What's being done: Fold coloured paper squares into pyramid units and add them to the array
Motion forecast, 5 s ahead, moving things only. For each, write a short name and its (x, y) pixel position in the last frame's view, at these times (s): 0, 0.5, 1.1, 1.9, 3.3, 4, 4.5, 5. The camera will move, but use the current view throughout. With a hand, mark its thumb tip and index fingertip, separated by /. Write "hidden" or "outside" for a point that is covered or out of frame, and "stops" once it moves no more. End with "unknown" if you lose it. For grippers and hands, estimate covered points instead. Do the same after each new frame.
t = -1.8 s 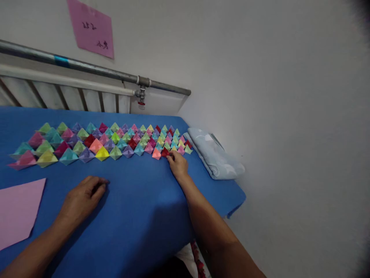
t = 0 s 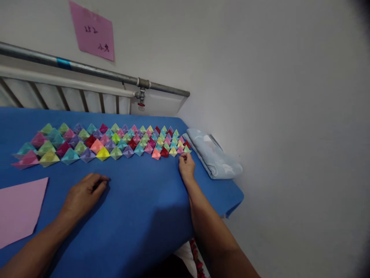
left hand: (105, 181)/(108, 181) (102, 186)/(108, 186) (96, 216)/(104, 215) (84, 236)/(94, 233) unknown
right hand: (181, 157)/(179, 157) (179, 162)/(179, 164) (179, 195)/(177, 197) unknown

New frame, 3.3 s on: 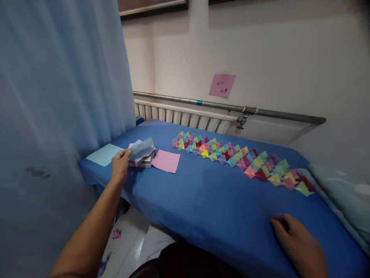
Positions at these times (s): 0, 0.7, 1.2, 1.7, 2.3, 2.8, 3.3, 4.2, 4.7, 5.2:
light blue paper square: (141, 149) (130, 146) (130, 148) (131, 148) (119, 146) (131, 149) (135, 150) (173, 175) (141, 155) (108, 134)
lavender paper square: hidden (143, 149) (143, 149) (143, 149) (143, 149) (143, 149) (143, 153) (178, 166) (187, 197) (187, 197)
left hand: (129, 149)/(131, 151) (128, 153)/(130, 151) (133, 157)/(135, 156) (136, 158)/(135, 156) (127, 156)/(126, 150) (132, 158)/(135, 157) (131, 155)/(131, 155) (170, 190)/(173, 190) unknown
right hand: (272, 218)/(273, 221) (269, 217)/(271, 220) (278, 218)/(274, 222) (270, 217)/(272, 222) (269, 216)/(270, 220) (270, 216)/(271, 220) (269, 216)/(271, 220) (271, 218)/(272, 221) (233, 213)/(229, 213) (224, 212)/(220, 213)

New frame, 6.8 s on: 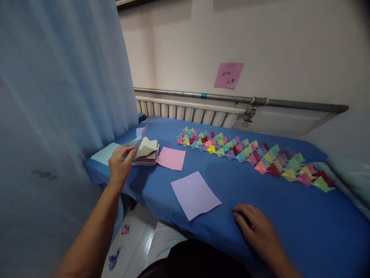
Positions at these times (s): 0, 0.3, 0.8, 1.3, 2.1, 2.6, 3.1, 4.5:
light blue paper square: (134, 144) (185, 177) (205, 198) (135, 126) (142, 149) (145, 151) stops
lavender paper square: (195, 195) (195, 195) (195, 195) (195, 195) (195, 195) (198, 195) (155, 145) (157, 152)
lavender paper square: (141, 134) (196, 167) (221, 206) (225, 198) (230, 196) (246, 189) (248, 191) (241, 220)
left hand: (136, 150)/(136, 149) (179, 193)/(182, 192) (193, 207)/(198, 201) (132, 138)/(129, 125) (145, 165)/(143, 168) (184, 188)/(184, 180) (146, 144)/(143, 145) (211, 209)/(216, 208)
right hand: (236, 210)/(232, 213) (235, 211)/(230, 210) (236, 215)/(227, 208) (238, 210)/(234, 205) (242, 208)/(242, 209) (251, 206)/(257, 212) (251, 206)/(253, 212) (274, 244)/(261, 235)

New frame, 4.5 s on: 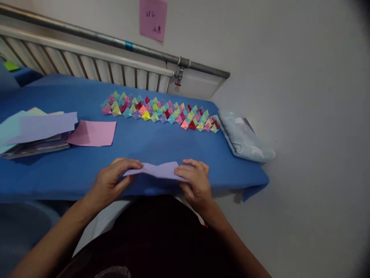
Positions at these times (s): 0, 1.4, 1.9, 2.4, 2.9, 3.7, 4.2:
lavender paper square: (157, 171) (154, 182) (158, 175) (160, 177) (163, 179) (160, 176) (154, 171)
left hand: (135, 172)/(140, 169) (137, 159)/(141, 169) (144, 165)/(146, 158) (157, 188)/(164, 177) (153, 182)/(158, 181) (153, 166)/(156, 158) (156, 185)/(158, 183)
right hand: (181, 176)/(173, 174) (181, 174)/(173, 176) (171, 172)/(172, 167) (185, 175)/(178, 170) (174, 184)/(168, 183) (169, 186)/(163, 182) (172, 182)/(168, 181)

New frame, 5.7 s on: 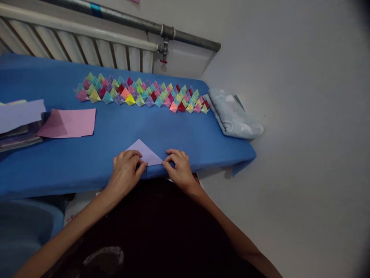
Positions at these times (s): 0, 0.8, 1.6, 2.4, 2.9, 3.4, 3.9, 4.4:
lavender paper square: (144, 154) (145, 153) (145, 153) (144, 153) (145, 161) (151, 162) (151, 166) (152, 161)
left hand: (145, 161)/(142, 166) (146, 158)/(142, 161) (146, 159)/(140, 161) (123, 170)/(142, 164) (140, 175)/(143, 171) (139, 171)/(138, 173) (141, 163)/(148, 164) (144, 172)/(151, 165)
right hand: (163, 161)/(165, 165) (164, 160)/(165, 165) (164, 160)/(165, 165) (167, 161)/(164, 162) (161, 171)/(156, 166) (154, 166)/(152, 159) (151, 153)/(146, 143) (164, 170)/(158, 170)

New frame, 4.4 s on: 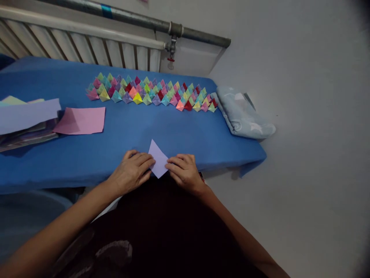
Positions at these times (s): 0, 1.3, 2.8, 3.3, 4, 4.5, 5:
lavender paper square: (158, 159) (158, 152) (158, 151) (159, 151) (158, 153) (156, 157) (153, 157)
left hand: (151, 169)/(157, 162) (155, 159)/(154, 162) (155, 157)/(150, 157) (148, 161)/(166, 161) (138, 169)/(151, 163) (149, 168)/(144, 178) (150, 162)/(145, 166)
right hand: (170, 168)/(163, 168) (174, 157)/(174, 159) (175, 156)/(175, 160) (180, 158)/(177, 157) (172, 168)/(167, 159) (171, 168)/(165, 168) (166, 172)/(160, 174)

